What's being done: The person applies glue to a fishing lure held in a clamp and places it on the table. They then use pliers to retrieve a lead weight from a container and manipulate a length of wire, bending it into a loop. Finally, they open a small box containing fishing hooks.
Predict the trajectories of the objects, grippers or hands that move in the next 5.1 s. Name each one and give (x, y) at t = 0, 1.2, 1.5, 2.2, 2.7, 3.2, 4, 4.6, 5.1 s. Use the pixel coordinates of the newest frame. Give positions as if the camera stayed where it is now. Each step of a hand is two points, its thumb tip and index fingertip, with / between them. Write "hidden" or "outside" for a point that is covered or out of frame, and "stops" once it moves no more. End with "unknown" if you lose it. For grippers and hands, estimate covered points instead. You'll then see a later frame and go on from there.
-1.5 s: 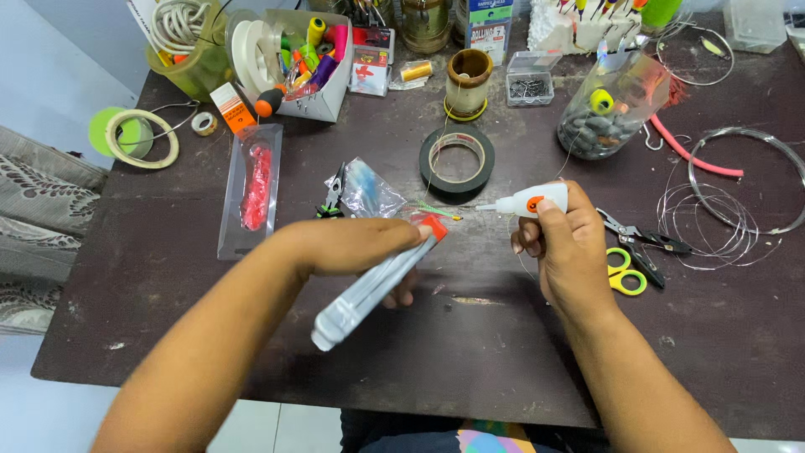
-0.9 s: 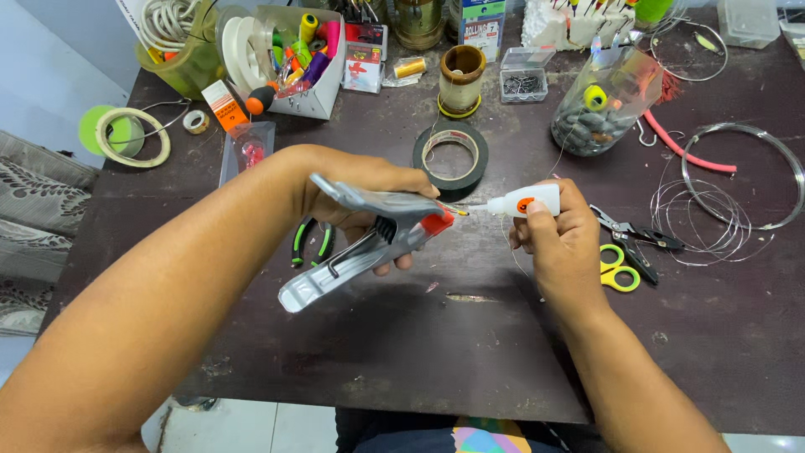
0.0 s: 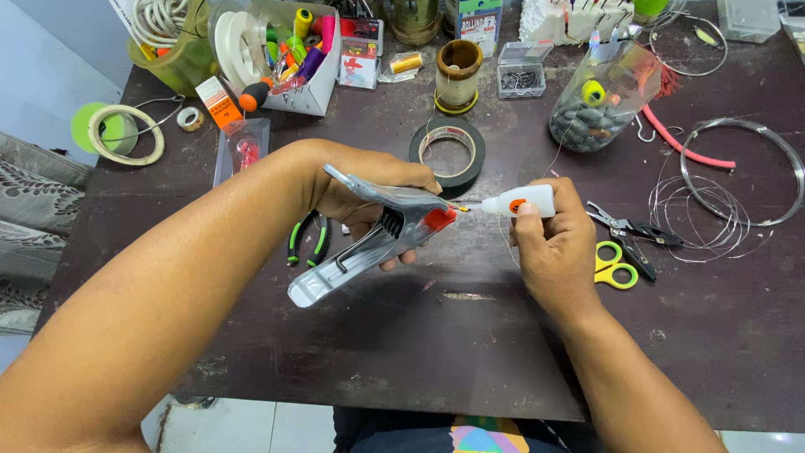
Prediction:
silver spring clamp with orange tips: (382, 226) (386, 225) (388, 223) (383, 223) (382, 220) (384, 220) (385, 257) (387, 259) (397, 195)
white glue bottle: (521, 201) (522, 200) (524, 200) (525, 198) (527, 198) (526, 199) (542, 192) (554, 189) (568, 199)
fishing lure with green tinsel: (458, 206) (462, 204) (464, 203) (462, 200) (462, 198) (463, 198) (446, 184) (448, 191) (452, 234)
left hand: (440, 186)/(428, 241) (442, 182)/(432, 236) (444, 182)/(433, 237) (440, 178)/(431, 233) (440, 178)/(431, 234) (444, 178)/(436, 233) (457, 207)/(423, 247) (434, 242)/(413, 216) (431, 237)/(440, 187)
right hand: (526, 205)/(519, 205) (526, 204)/(519, 203) (526, 204)/(519, 203) (529, 202)/(524, 199) (530, 202)/(524, 198) (527, 200)/(521, 198) (547, 195)/(537, 190) (559, 190)/(550, 187) (577, 198)/(560, 191)

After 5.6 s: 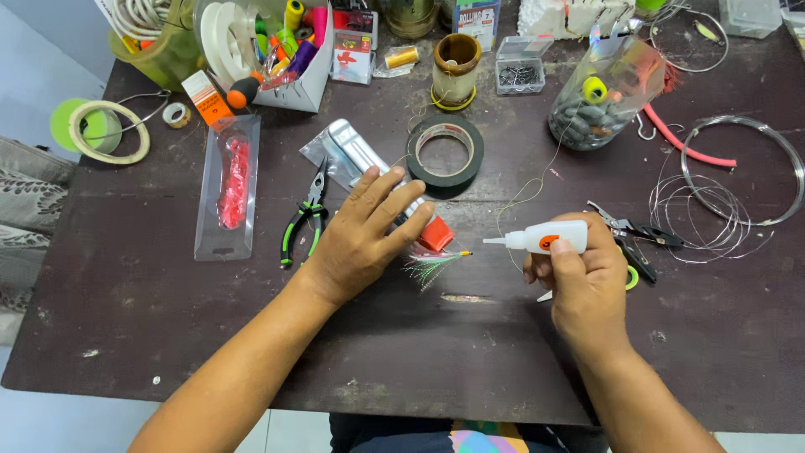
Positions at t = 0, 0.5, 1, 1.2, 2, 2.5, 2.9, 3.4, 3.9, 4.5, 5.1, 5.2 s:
white glue bottle: (550, 238) (529, 248) (529, 248) (529, 248) (529, 247) (530, 247) (531, 248) (529, 249) (531, 250) (533, 249) (542, 242) (551, 233)
right hand: (558, 241)/(546, 236) (535, 251)/(524, 247) (536, 249)/(526, 245) (536, 250)/(527, 246) (535, 249)/(527, 245) (536, 246)/(528, 243) (536, 249)/(526, 244) (534, 252)/(524, 246) (536, 253)/(527, 248) (538, 252)/(529, 247) (548, 245)/(535, 243) (561, 235)/(549, 230)

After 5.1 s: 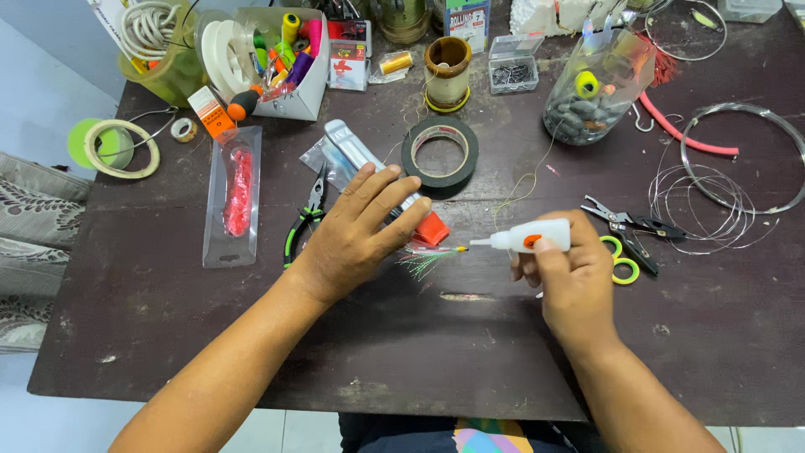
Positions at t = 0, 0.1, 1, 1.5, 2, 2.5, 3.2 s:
silver spring clamp with orange tips: (386, 182) (385, 185) (377, 199) (374, 208) (370, 212) (365, 201) (363, 198)
white glue bottle: (533, 237) (542, 228) (552, 217) (561, 213) (477, 151) (343, 92) (338, 92)
fishing lure with green tinsel: (435, 254) (434, 255) (422, 266) (421, 276) (416, 277) (408, 267) (406, 262)
left hand: (421, 229)/(433, 201) (420, 228)/(432, 202) (406, 238)/(420, 216) (405, 248)/(417, 225) (391, 238)/(407, 231) (381, 226)/(401, 222) (382, 221)/(397, 216)
right hand: (539, 240)/(527, 238) (551, 229)/(540, 225) (551, 230)/(548, 206) (559, 225)/(551, 203) (476, 169)/(480, 151) (348, 101)/(359, 89) (345, 101)/(350, 92)

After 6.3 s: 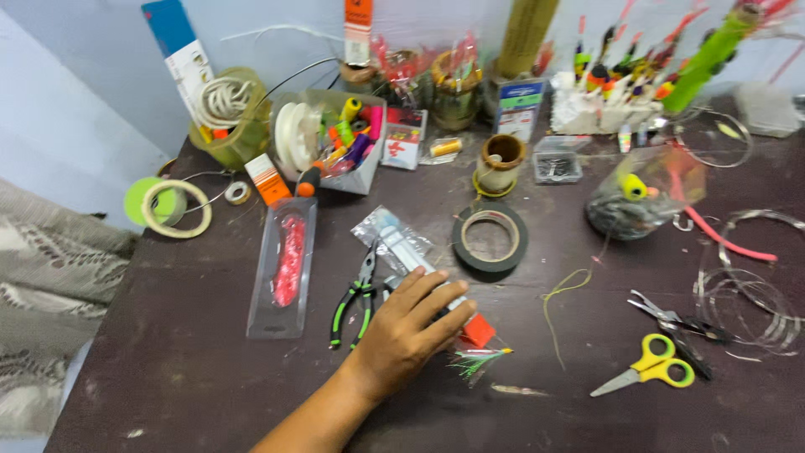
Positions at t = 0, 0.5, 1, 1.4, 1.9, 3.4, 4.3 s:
silver spring clamp with orange tips: (434, 288) (439, 291) (439, 293) (436, 296) (434, 291) (439, 290) (418, 236)
fishing lure with green tinsel: (482, 357) (483, 361) (485, 363) (482, 371) (481, 365) (478, 352) (467, 294)
left hand: (463, 323)/(471, 308) (466, 329)/(475, 311) (466, 333)/(475, 314) (458, 332)/(473, 320) (451, 325)/(470, 315) (458, 326)/(468, 305) (453, 290)/(456, 246)

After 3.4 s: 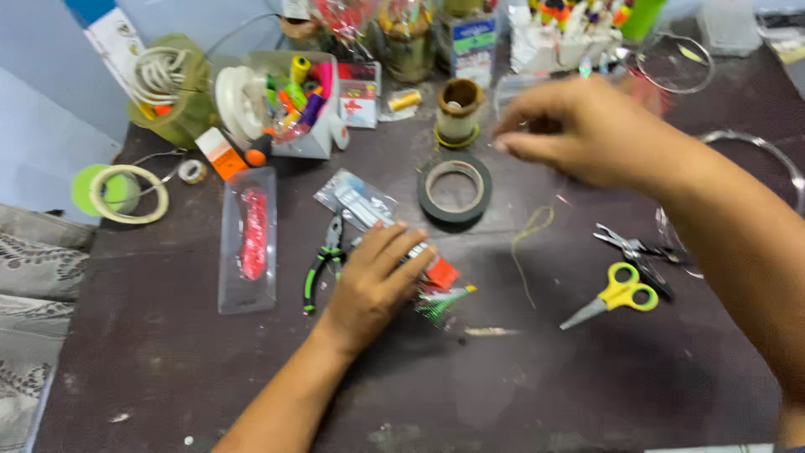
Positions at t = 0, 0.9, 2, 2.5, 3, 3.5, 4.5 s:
silver spring clamp with orange tips: (402, 242) (371, 187) (391, 219) (400, 243) (395, 234) stops
fishing lure with green tinsel: (445, 298) (428, 241) (448, 276) (455, 304) (443, 294) stops
small white glue cap: (364, 266) (364, 266) hidden (386, 141) hidden hidden hidden
left hand: (424, 275)/(432, 253) (414, 239)/(410, 192) (416, 270)/(433, 233) (428, 267)/(441, 258) (416, 257)/(431, 250) stops
right hand: (499, 149)/(497, 144) (458, 298)/(445, 291) (448, 372)/(445, 367) (389, 146)/(388, 142) (340, 89)/(339, 95) (341, 100)/(333, 109) (339, 111)/(340, 114)

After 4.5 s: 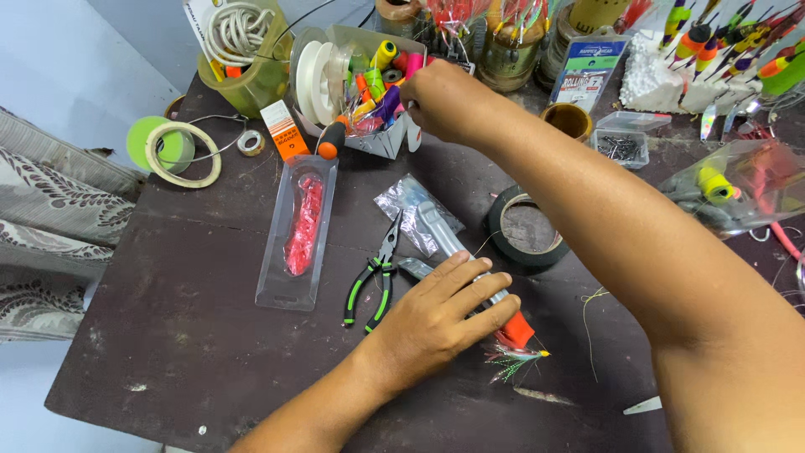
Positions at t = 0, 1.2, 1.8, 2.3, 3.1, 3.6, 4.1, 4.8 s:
silver spring clamp with orange tips: (473, 274) (475, 272) (473, 277) (472, 276) (472, 285) (475, 284) (483, 287) (495, 291)
yellow-handled scissors: (645, 405) (645, 405) (645, 405) (685, 396) (682, 402) (679, 421) (690, 414) (632, 408)
left hand: (493, 308)/(513, 303) (494, 308)/(514, 301) (495, 321)/(511, 300) (490, 323)/(515, 308) (486, 326)/(512, 312) (488, 328)/(513, 313) (500, 345)/(521, 313) (498, 351)/(532, 327)
right hand: (419, 108)/(418, 112) (420, 122)/(413, 93) (633, 214)/(626, 184) (707, 408)/(683, 370) (719, 428)/(689, 395) (688, 440)/(674, 400) (689, 443)/(661, 399) (656, 452)/(624, 427)

